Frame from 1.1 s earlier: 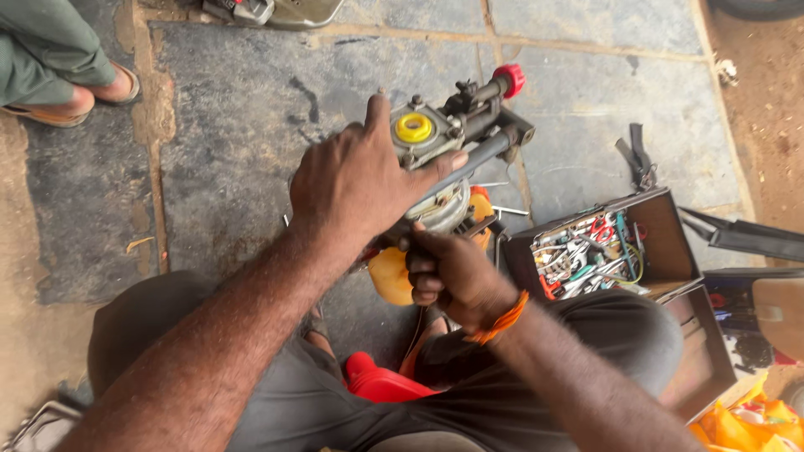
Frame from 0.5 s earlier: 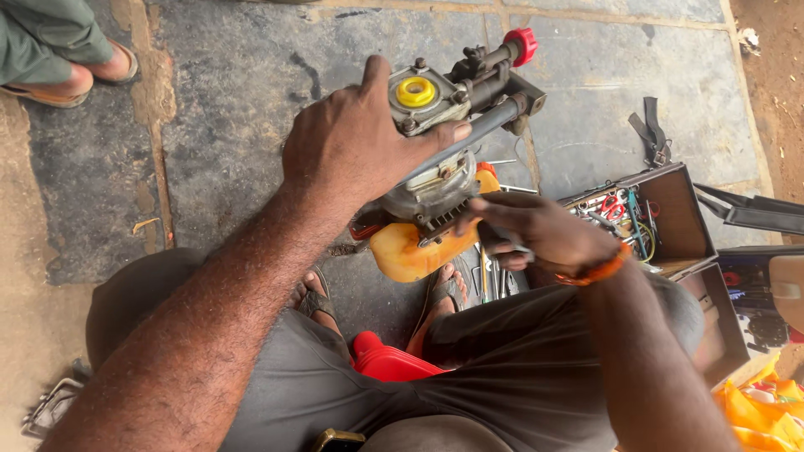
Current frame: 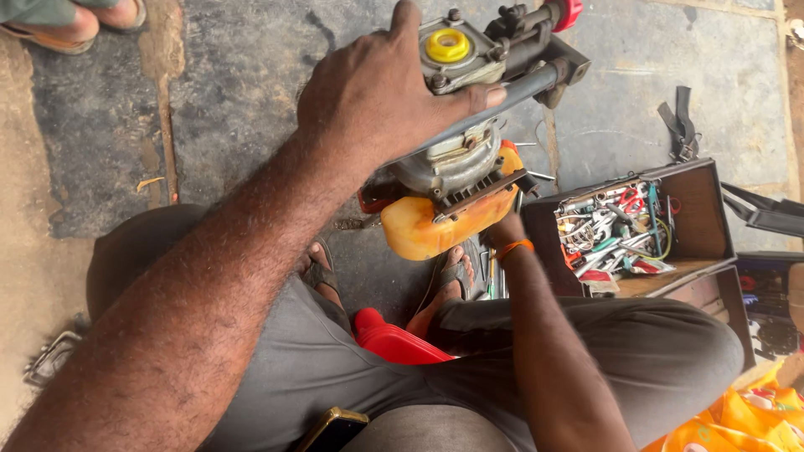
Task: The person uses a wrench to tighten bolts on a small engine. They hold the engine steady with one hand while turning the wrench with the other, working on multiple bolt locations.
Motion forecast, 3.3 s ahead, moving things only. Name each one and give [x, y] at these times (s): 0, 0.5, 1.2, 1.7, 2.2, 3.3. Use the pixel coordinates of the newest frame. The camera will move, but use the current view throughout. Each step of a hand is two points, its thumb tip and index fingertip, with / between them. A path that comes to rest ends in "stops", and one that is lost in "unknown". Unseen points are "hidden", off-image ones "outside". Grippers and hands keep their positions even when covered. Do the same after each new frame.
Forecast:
small engine with yellow cap and orange fuel tank: [452, 126] [447, 119] [461, 132] [461, 133] [439, 132] [472, 145]
left hand: [491, 95]/[407, 4] [508, 83]/[423, 10] [511, 124]/[418, 48] [504, 124]/[413, 40] [479, 100]/[384, 23] [506, 166]/[450, 66]
right hand: [466, 185]/[466, 196] [462, 215]/[467, 211] [385, 213]/[395, 196] [374, 220]/[384, 196] [467, 182]/[463, 178] [487, 131]/[458, 144]

